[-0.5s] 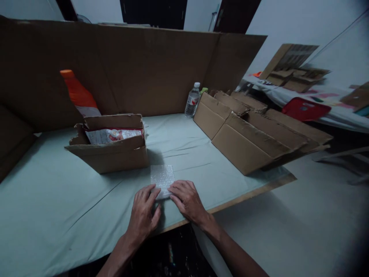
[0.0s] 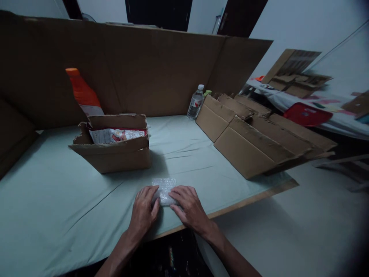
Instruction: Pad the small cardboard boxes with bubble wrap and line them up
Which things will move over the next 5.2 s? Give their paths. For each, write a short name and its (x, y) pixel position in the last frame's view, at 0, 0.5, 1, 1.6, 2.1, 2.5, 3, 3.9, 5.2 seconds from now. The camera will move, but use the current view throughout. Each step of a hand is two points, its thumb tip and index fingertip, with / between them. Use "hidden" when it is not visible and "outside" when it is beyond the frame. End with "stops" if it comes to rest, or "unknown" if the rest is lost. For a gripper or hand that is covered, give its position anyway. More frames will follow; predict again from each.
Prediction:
bubble wrap strip: (164, 192) (164, 192) (164, 196) (162, 196) (167, 185) (168, 183) (174, 167) (125, 147) hidden
left hand: (157, 198)/(159, 188) (156, 195)/(157, 185) (156, 201)/(160, 182) (154, 201)/(159, 186) (108, 155)/(106, 141) (101, 154)/(101, 142) (103, 168)/(105, 160) (103, 171)/(105, 163) (107, 161)/(77, 142)
right hand: (172, 203)/(168, 197) (170, 189)/(166, 179) (170, 196)/(163, 188) (166, 193)/(162, 192) (171, 184)/(169, 181) (171, 183)/(169, 181) (179, 167)/(180, 164) (128, 146)/(131, 147) (161, 143)/(158, 139)

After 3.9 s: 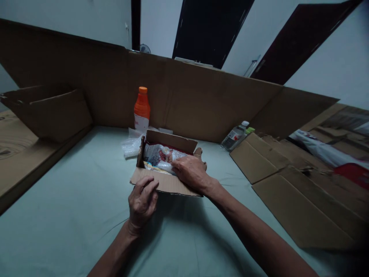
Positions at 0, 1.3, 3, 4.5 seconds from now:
small cardboard box with white snack packets: (169, 165) (176, 163) (162, 201) outside
bubble wrap strip: (168, 165) hidden (163, 198) hidden
left hand: (152, 188)/(159, 182) (161, 180)/(154, 160) (125, 239)/(115, 191) outside
right hand: (175, 167)/(175, 168) (217, 178)/(213, 172) (183, 224)/(181, 205) (119, 206)/(112, 199)

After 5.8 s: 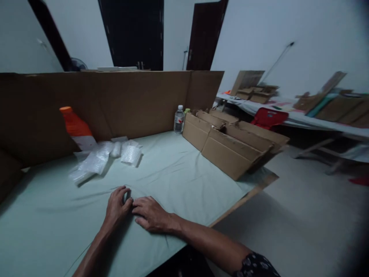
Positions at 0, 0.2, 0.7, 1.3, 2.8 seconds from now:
small cardboard box with red snack packets: (232, 153) (232, 153) (230, 154) (197, 169) (152, 177)
left hand: (129, 197)/(130, 190) (139, 196)/(140, 190) (138, 197)/(139, 192) (131, 194)/(130, 190) (116, 194)/(119, 191)
right hand: (136, 223)/(130, 216) (159, 202)/(153, 198) (234, 145)/(236, 135) (203, 167)/(203, 167) (169, 161)/(166, 164)

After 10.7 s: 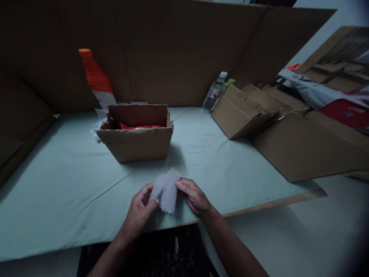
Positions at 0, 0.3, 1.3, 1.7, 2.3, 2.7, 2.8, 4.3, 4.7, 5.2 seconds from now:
bubble wrap strip: (166, 189) (157, 186) (163, 187) (161, 193) (155, 216) (150, 215) (150, 216) (133, 207) (134, 204) (133, 208)
left hand: (161, 198)/(160, 185) (130, 185)/(125, 176) (145, 194)/(138, 190) (136, 194)/(137, 187) (129, 184)/(134, 181) (132, 170)/(136, 167) (132, 169)/(136, 166) (131, 229)/(136, 213) (134, 230)/(135, 214) (129, 227)/(130, 213)
right hand: (176, 181)/(173, 191) (186, 176)/(185, 182) unknown

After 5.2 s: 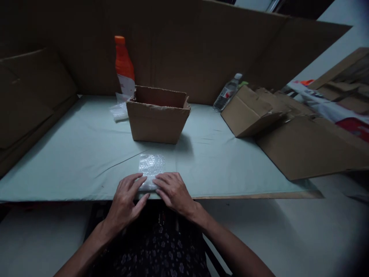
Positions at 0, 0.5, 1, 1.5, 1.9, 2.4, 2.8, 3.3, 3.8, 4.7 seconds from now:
bubble wrap strip: (152, 172) (149, 177) (149, 183) (160, 192) (168, 177) (170, 175) (180, 171) (181, 171) (192, 156) (164, 123)
left hand: (145, 190)/(147, 178) (142, 181)/(141, 172) (147, 185)/(138, 169) (156, 189)/(150, 167) (159, 181)/(161, 165) (162, 182)/(167, 169) (150, 140)/(156, 125) (149, 114)/(150, 93) (142, 130)/(149, 126) (143, 132)/(148, 128)
right hand: (156, 189)/(152, 184) (154, 191)/(150, 179) (153, 189)/(149, 180) (158, 189)/(155, 179) (165, 177)/(162, 170) (171, 175)/(167, 170) (182, 166)/(181, 167) (184, 164)/(183, 167) (199, 150)/(197, 150) (168, 122)/(169, 126)

